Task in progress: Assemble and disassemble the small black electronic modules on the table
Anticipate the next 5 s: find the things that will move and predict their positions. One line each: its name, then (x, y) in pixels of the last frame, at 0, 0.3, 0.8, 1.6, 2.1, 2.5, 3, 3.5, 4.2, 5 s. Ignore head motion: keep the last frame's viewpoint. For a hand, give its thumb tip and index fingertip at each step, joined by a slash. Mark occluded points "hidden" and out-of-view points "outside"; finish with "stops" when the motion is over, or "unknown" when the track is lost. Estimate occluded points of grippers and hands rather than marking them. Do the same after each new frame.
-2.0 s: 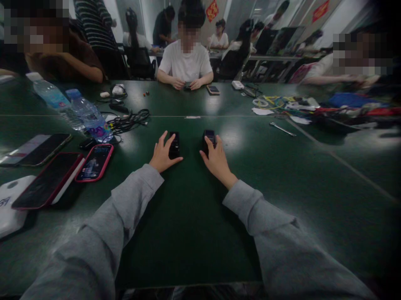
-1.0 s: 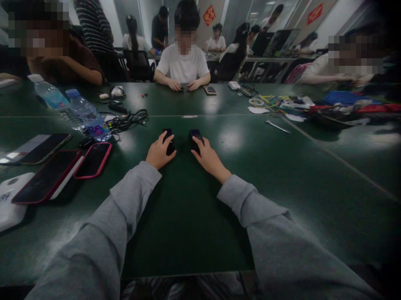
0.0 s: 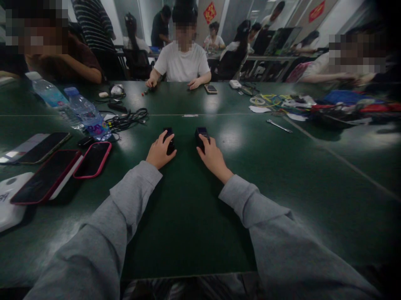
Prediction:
black plastic module casing: (169, 140) (169, 140) (168, 140) (169, 139) (169, 139) (173, 137) (154, 136) (163, 137) stops
black plastic module casing: (202, 139) (202, 139) (201, 139) (201, 127) (190, 139) stops
left hand: (175, 151)/(174, 135) (176, 151)/(173, 135) (176, 151)/(174, 135) (176, 151)/(174, 135) (176, 151)/(175, 135) (178, 149)/(178, 134) (159, 142)/(157, 128) (167, 149)/(169, 134) (162, 145)/(168, 137) (164, 143)/(169, 142)
right hand: (199, 148)/(201, 135) (199, 147)/(201, 135) (199, 148)/(200, 134) (196, 141)/(200, 122) (188, 147)/(189, 134) (188, 147)/(189, 134) (187, 147)/(189, 134) (188, 147)/(190, 134) (189, 147)/(191, 133) (185, 148)/(178, 141)

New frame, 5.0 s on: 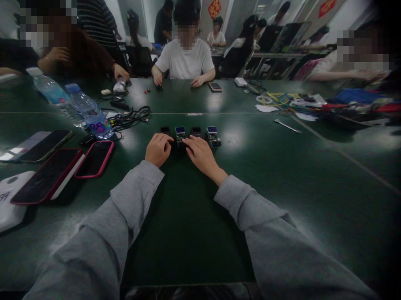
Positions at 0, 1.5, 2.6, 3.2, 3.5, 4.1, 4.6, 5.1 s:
circuit board with small screen: (214, 136) (214, 136) (214, 136) (214, 136) (212, 137) (202, 138) stops
left hand: (167, 142)/(173, 141) (176, 148)/(178, 141) (176, 148)/(178, 141) (160, 132)/(159, 129) (163, 136)/(163, 132) (165, 137)/(165, 133) (166, 137)/(166, 133) (168, 138)/(167, 134)
right hand: (189, 148)/(182, 141) (193, 146)/(192, 134) (189, 152)/(187, 136) (226, 138)/(226, 130) (216, 140)/(215, 134) (205, 141)/(204, 134) stops

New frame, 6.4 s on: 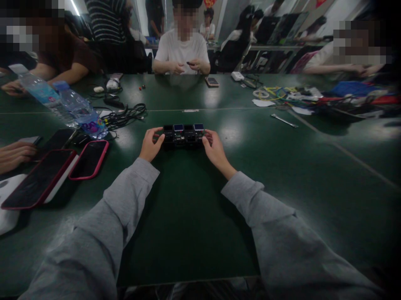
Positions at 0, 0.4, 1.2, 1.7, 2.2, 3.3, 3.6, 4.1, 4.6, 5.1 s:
left hand: (163, 136)/(162, 129) (179, 150)/(179, 138) (177, 150)/(179, 137) (177, 148)/(176, 136) (176, 148)/(174, 140) (175, 147)/(173, 140) (175, 148)/(173, 140) (169, 139)/(166, 128) (160, 134)/(157, 130) (160, 134)/(159, 131)
right hand: (204, 138)/(204, 131) (198, 141)/(197, 131) (191, 149)/(188, 138) (192, 148)/(193, 133) (192, 148)/(192, 134) (193, 149)/(194, 132) (192, 150)/(194, 133) (213, 133)/(212, 127) (210, 134)/(206, 133) (202, 138)/(200, 135)

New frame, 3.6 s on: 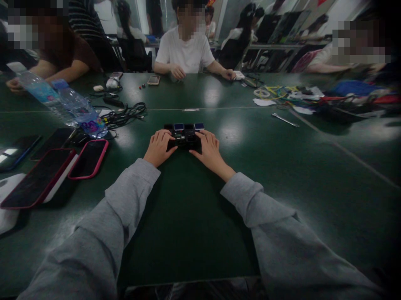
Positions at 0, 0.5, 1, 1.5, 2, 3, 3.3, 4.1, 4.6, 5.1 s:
left hand: (175, 147)/(173, 140) (170, 138)/(166, 128) (160, 133)/(157, 130) stops
right hand: (192, 149)/(195, 133) (213, 133)/(212, 127) (210, 134)/(207, 132) (202, 137)/(200, 135) (203, 138)/(203, 136) (209, 142)/(207, 134) (207, 142)/(208, 132) stops

